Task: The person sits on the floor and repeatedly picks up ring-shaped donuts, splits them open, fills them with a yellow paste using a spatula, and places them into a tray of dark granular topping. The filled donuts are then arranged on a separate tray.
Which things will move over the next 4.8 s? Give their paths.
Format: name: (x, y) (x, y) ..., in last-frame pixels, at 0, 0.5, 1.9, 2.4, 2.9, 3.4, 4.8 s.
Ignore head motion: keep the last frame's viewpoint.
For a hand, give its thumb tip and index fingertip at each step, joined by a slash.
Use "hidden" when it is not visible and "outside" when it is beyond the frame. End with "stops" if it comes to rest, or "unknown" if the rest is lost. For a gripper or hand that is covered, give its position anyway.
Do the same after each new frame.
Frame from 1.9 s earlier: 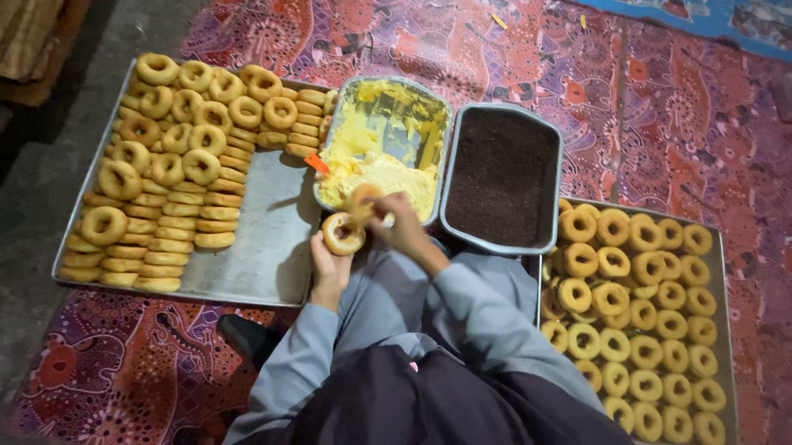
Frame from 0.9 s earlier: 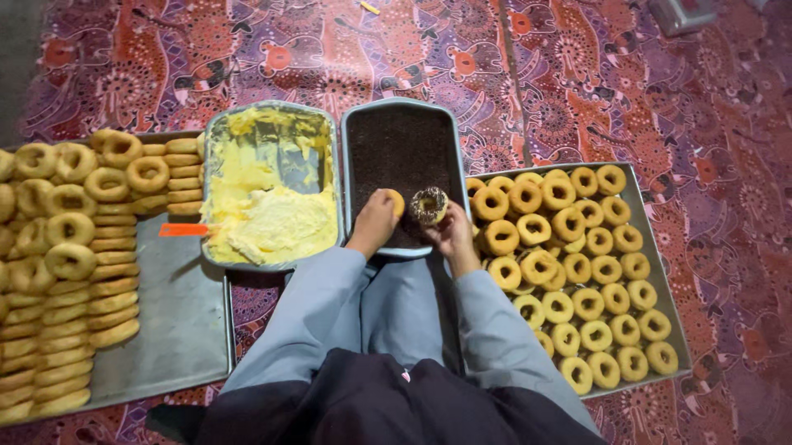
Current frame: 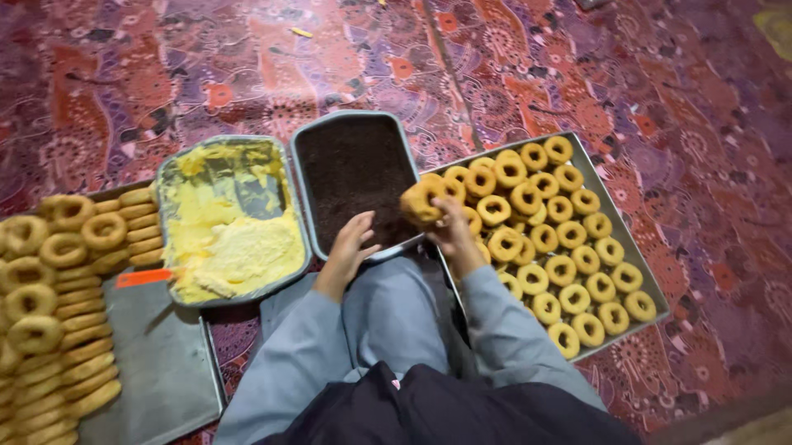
golden ring donut: (423, 200) (560, 164) (542, 172) stops
golden ring donut: (418, 214) (556, 174) hidden hidden hidden hidden hidden
golden ring donut: hidden hidden hidden hidden (295, 352) (299, 360) (197, 334)
golden ring donut: hidden hidden hidden hidden (307, 368) (285, 368) (217, 340)
left hand: (358, 224)/(368, 218) (250, 316)/(268, 305) (146, 385)/(144, 378) (159, 399)/(146, 398) (303, 355)/(278, 344) (266, 358)/(283, 339) (191, 339)/(210, 316)
right hand: (439, 202)/(438, 195) (568, 160)/(566, 159) (496, 281)/(503, 273) (408, 307)/(408, 298) (341, 377)/(317, 363) (312, 377)/(305, 346) (218, 338)/(205, 326)

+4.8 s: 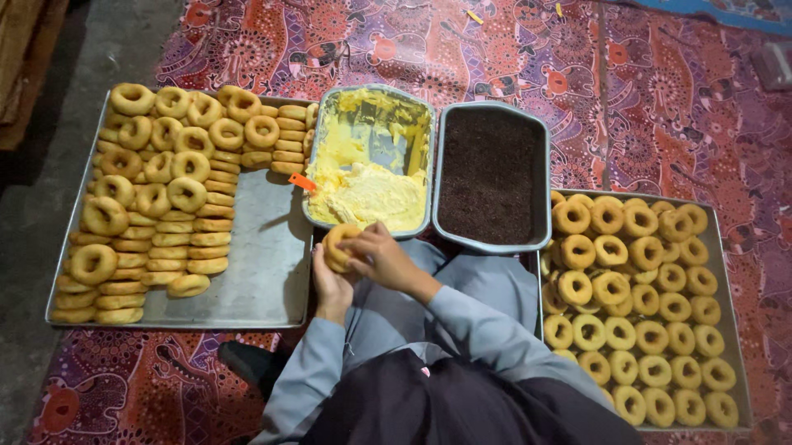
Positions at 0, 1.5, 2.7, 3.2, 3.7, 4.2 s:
golden ring donut: (343, 244) (439, 260) (517, 206) (499, 206) (487, 196) (614, 223)
golden ring donut: (337, 258) (413, 269) (475, 194) (458, 201) (476, 213) (599, 236)
left hand: (319, 248)/(338, 236) (399, 256)/(414, 246) (462, 189)/(472, 190) (440, 198)/(452, 194) (457, 199)/(471, 194) (471, 204)/(466, 193)
right hand: (356, 255)/(351, 240) (443, 275)/(441, 256) (526, 213)/(524, 201) (491, 211)/(494, 202) (500, 203)/(513, 185) (621, 235)/(618, 235)

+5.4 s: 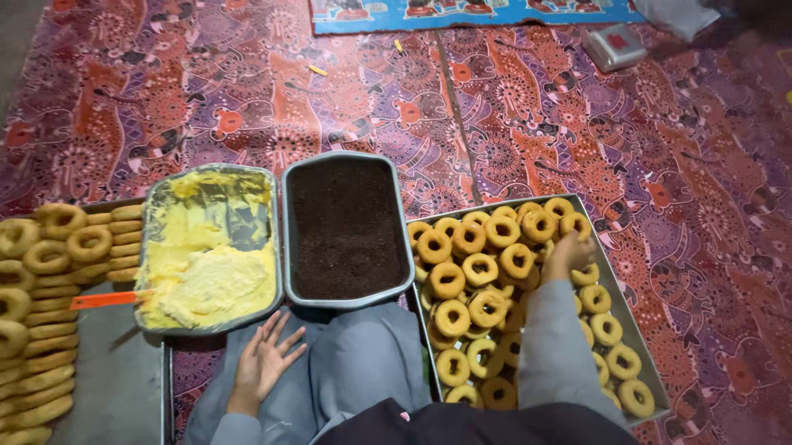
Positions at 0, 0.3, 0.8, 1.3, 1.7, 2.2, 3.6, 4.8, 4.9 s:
golden ring donut: (22, 438) (22, 438) (22, 438) outside (171, 389) (221, 357) outside (163, 354) (157, 355)
golden ring donut: hidden hidden hidden outside outside (177, 398) (60, 340) outside outside
left hand: (259, 327)/(279, 313) (216, 341)/(239, 323) (39, 390)/(14, 416) (45, 391)/outside (170, 385)/(142, 386) (191, 371)/(203, 342) outside/(84, 436) (141, 359)/(161, 335) (131, 364)/(153, 338)
right hand: (574, 227)/(579, 230) (431, 239)/(434, 227) (320, 309)/(323, 295) (357, 324)/(361, 313) (252, 407)/(235, 380) (282, 337)/(279, 312) (197, 303)/(201, 282) (166, 359)/(155, 342) (173, 325)/(164, 309)

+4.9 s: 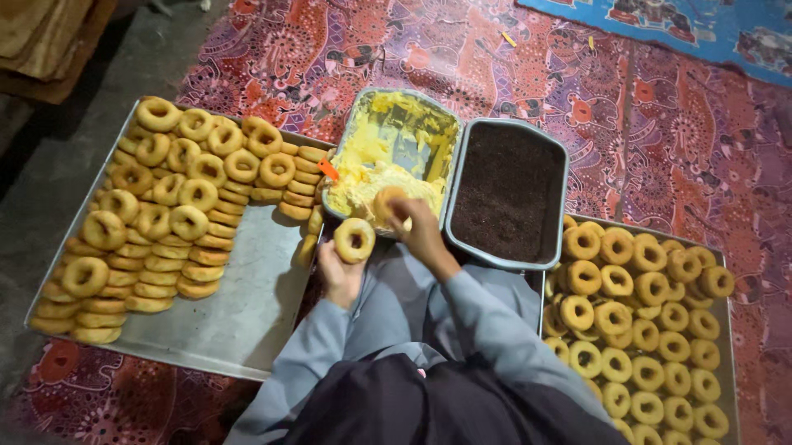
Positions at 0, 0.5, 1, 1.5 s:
golden ring donut: (354, 239) (352, 245) (357, 244) (371, 243)
golden ring donut: (391, 204) (360, 222) (365, 225) (381, 229)
left hand: (333, 237)/(353, 224) (334, 236)/(352, 225) (336, 232)/(358, 221) (353, 233)/(372, 220)
right hand: (391, 220)/(392, 204) (371, 237)/(368, 220) (378, 240)/(375, 223) (393, 246)/(392, 228)

